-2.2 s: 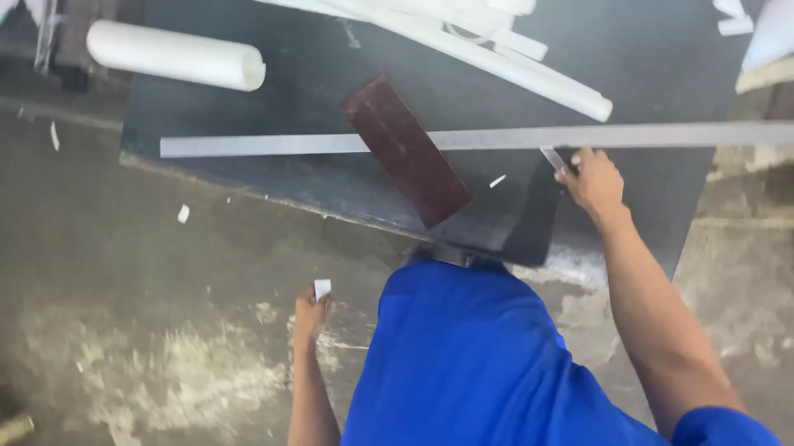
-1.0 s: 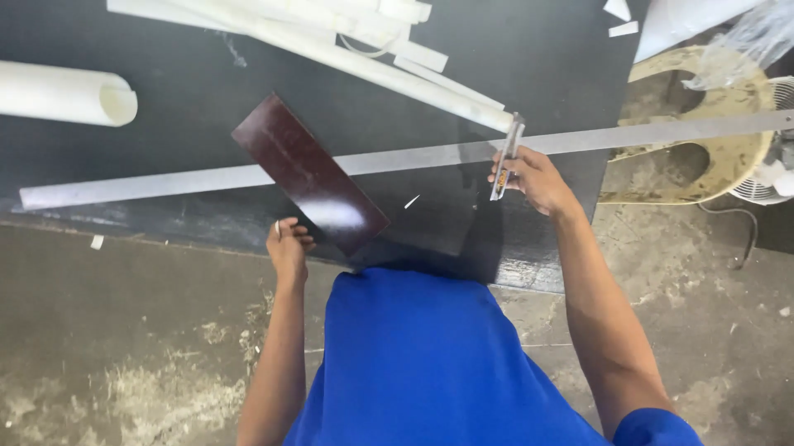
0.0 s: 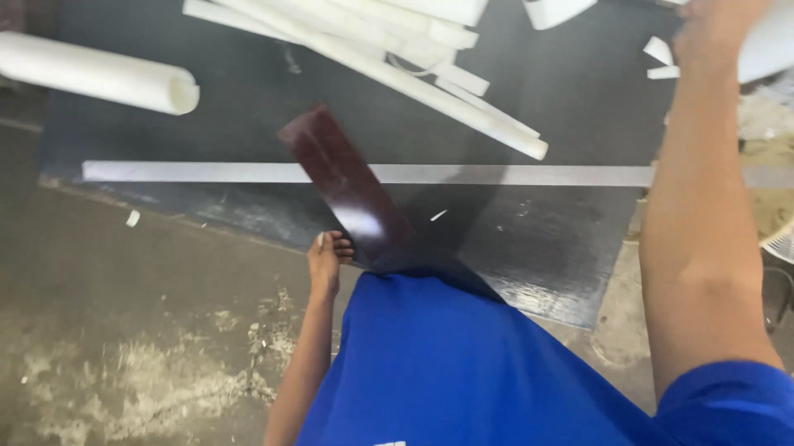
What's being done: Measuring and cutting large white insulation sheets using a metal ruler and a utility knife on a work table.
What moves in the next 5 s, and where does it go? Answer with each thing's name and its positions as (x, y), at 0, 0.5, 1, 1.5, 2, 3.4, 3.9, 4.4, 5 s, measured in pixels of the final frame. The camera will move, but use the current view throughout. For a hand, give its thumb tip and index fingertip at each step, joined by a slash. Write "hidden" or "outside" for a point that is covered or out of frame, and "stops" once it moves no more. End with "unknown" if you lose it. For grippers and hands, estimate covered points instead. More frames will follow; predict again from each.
metal utility knife: (570, 172) (583, 168) (528, 188) (484, 218) (517, 248) hidden (661, 33) (688, 41) (712, 48)
small white insulation piece: (321, 239) (296, 235) (339, 214) (396, 184) (265, 94) (287, 205) (298, 170) hidden hidden
dark red rectangular board: (344, 182) (344, 182) (344, 182) (358, 148) (363, 91) (363, 91) (363, 91) (363, 91) hidden
large white insulation sheet: hidden outside outside outside outside hidden outside (520, 52) (442, 92)
left hand: (325, 233)/(339, 235) (299, 231)/(316, 231) (346, 215)/(355, 211) (389, 196)/(394, 158) (264, 99)/(260, 76) (294, 197)/(311, 197) (299, 151)/(321, 152) (364, 45)/(372, 40) (281, 143)/(296, 129)
right hand: outside (570, 184)/(585, 169) (518, 202)/(524, 198) (468, 220)/(475, 215) (500, 250)/(503, 245) outside (614, 30)/(645, 15) (765, 41)/outside (657, 49)/(676, 50)

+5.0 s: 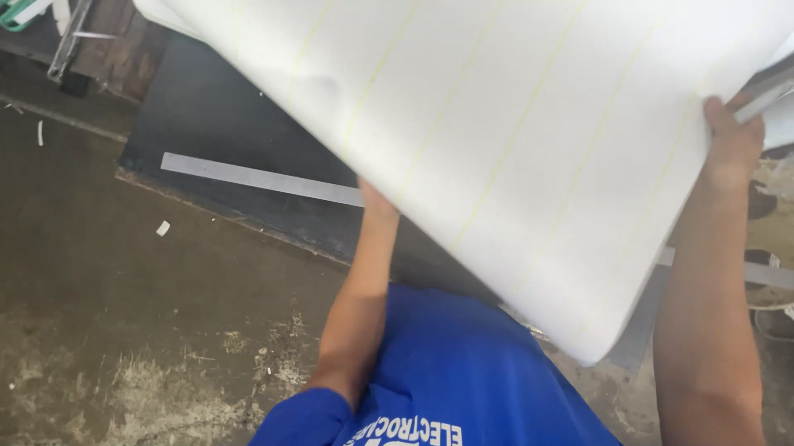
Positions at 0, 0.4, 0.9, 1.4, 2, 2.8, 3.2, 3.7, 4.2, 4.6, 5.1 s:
metal utility knife: (763, 102) (702, 104) (629, 205) (646, 238) (669, 284) (621, 260) (633, 262) (695, 265) (691, 298) (655, 413) outside
small white insulation piece: hidden hidden (307, 230) (276, 232) (211, 204) (336, 206) (388, 207) (434, 252) (438, 249) (443, 244) (431, 241)
long metal ruler: (298, 186) (298, 186) (298, 186) (298, 186) (298, 186) (298, 186) (298, 186) (643, 258) (622, 301) (518, 328) (458, 352)
large white insulation sheet: (509, 124) (469, 103) (474, 88) (473, 113) (479, 117) (465, 133) (417, 145) (380, 140) (384, 159) (393, 164) (429, 178)
left hand: (359, 154)/(372, 144) (304, 218)/(319, 201) (319, 219)/(326, 218) (284, 217)/(293, 208) (211, 192)/(203, 179) (269, 211)/(256, 183) (379, 198)/(377, 174) (437, 238)/(442, 221) (420, 241)/(448, 215) (425, 237)/(452, 211) (413, 233)/(446, 212)
right hand: (712, 99)/(727, 103) (670, 110)/(676, 99) (603, 195)/(614, 192) (543, 256)/(550, 254) (629, 284)/(631, 297) (602, 262)/(617, 281) (605, 259)/(618, 267) (694, 261)/(694, 263) (680, 297)/(689, 326) (647, 400)/(648, 418) outside

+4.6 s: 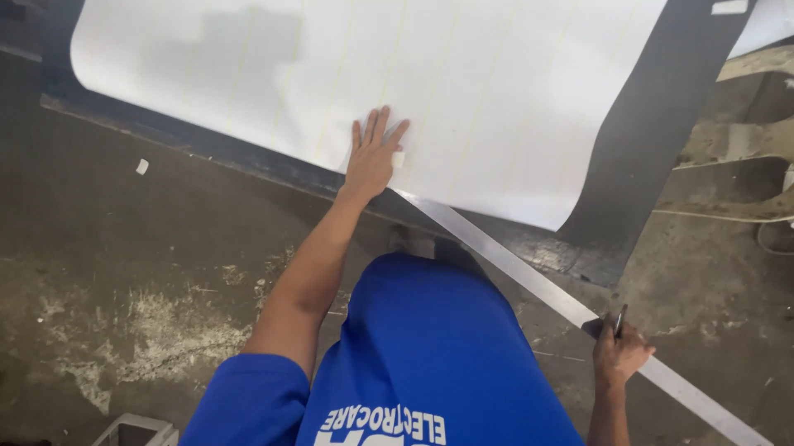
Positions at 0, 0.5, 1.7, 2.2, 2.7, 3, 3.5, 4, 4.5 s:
metal utility knife: (619, 325) (593, 394) (616, 260) (674, 201) (550, 226) (528, 225) (454, 195) (448, 167) (554, 253)
small white insulation piece: (398, 160) (387, 158) (374, 147) (380, 145) (222, 133) (192, 136) (181, 135) (197, 99) (84, 56)
long metal ruler: (490, 248) (423, 283) (394, 211) (431, 171) (374, 150) (369, 148) (371, 152) (397, 139) (417, 142)
large white insulation sheet: (360, 74) (405, 88) (456, 30) (456, 30) (456, 30) (456, 30) (456, 30) (456, 30) (362, 54)
left hand: (379, 153)/(406, 121) (367, 149)/(401, 123) (347, 141)/(392, 128) (371, 148)/(394, 132) (217, 152)/(195, 109) (169, 137)/(174, 94) (167, 122)/(169, 100) (184, 95)/(183, 61) (75, 73)/(76, 42)
right hand: (612, 313)/(612, 329) (578, 383)/(581, 397) (601, 248)/(600, 269) (660, 190)/(637, 190) (546, 217)/(548, 221) (519, 217)/(537, 213) (444, 210)/(448, 204) (441, 165)/(464, 161) (536, 237)/(548, 244)

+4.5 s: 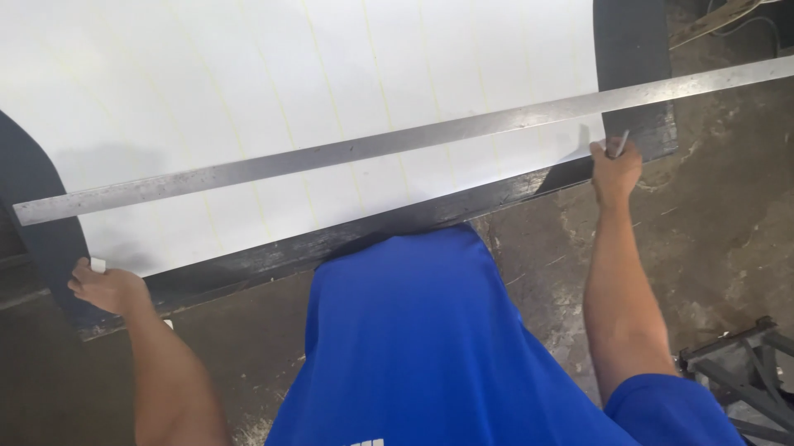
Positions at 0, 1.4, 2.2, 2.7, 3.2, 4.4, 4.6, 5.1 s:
metal utility knife: (620, 146) (600, 109) (608, 106) (602, 94) (594, 92) (598, 79) stops
small white insulation piece: (98, 264) (505, 146) (584, 131) (601, 130) (603, 122) (588, 120) stops
long metal ruler: (434, 134) (434, 134) (434, 134) (472, 118) (488, 109) (518, 94) (521, 94) (526, 95)
large white insulation sheet: (316, 93) (755, 53) stops
left hand: (102, 285)/(82, 257) (520, 149)/(521, 147) (581, 150)/(582, 144) (599, 128)/(589, 133) (598, 127)/(594, 136) (595, 134)/(586, 120) stops
right hand: (594, 143)/(607, 143) (579, 127)/(574, 132) (603, 120)/(595, 109) (598, 110)/(588, 102) (596, 105)/(597, 90) (598, 104)/(612, 86) stops

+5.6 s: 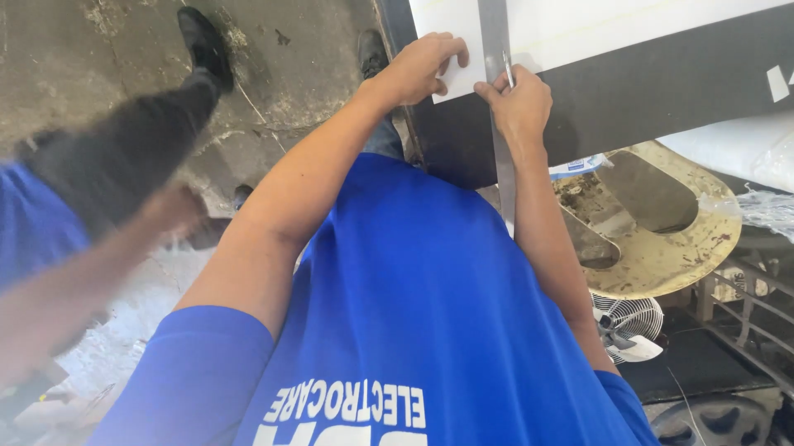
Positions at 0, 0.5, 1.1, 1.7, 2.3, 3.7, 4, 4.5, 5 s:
metal utility knife: (509, 74) (512, 81) (445, 131) (442, 124) (442, 124) (442, 123) (444, 122) (492, 121) (493, 107)
right hand: (477, 84)/(499, 95) (476, 86)/(496, 88) (446, 142)/(445, 133) (438, 124)/(433, 140) (436, 122)/(437, 139) (436, 121)/(439, 139) (437, 120)/(439, 137) (487, 123)/(486, 150) (488, 113)/(493, 115)

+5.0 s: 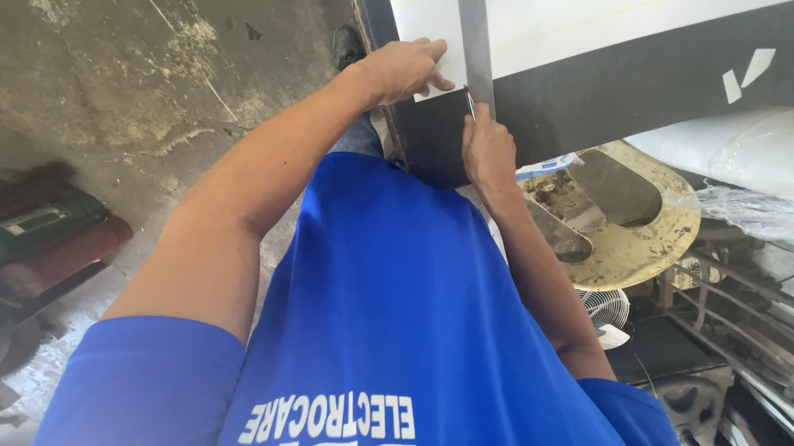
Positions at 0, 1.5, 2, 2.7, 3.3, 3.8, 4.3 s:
metal utility knife: (473, 111) (467, 108) (479, 137) (542, 185) (579, 171) (471, 137) (478, 114)
long metal ruler: (473, 19) (473, 19) (473, 19) outside outside outside outside
left hand: (422, 88)/(447, 82) (422, 88)/(449, 81) (429, 89)/(452, 83) (443, 88)/(454, 86) (441, 90)/(452, 87) (438, 87)/(455, 81) (458, 88)/(457, 79)
right hand: (468, 117)/(473, 119) (466, 113)/(471, 120) (476, 123)/(476, 144) (499, 200)/(538, 195) (551, 164)/(567, 166) (473, 114)/(461, 127) (482, 101)/(483, 112)

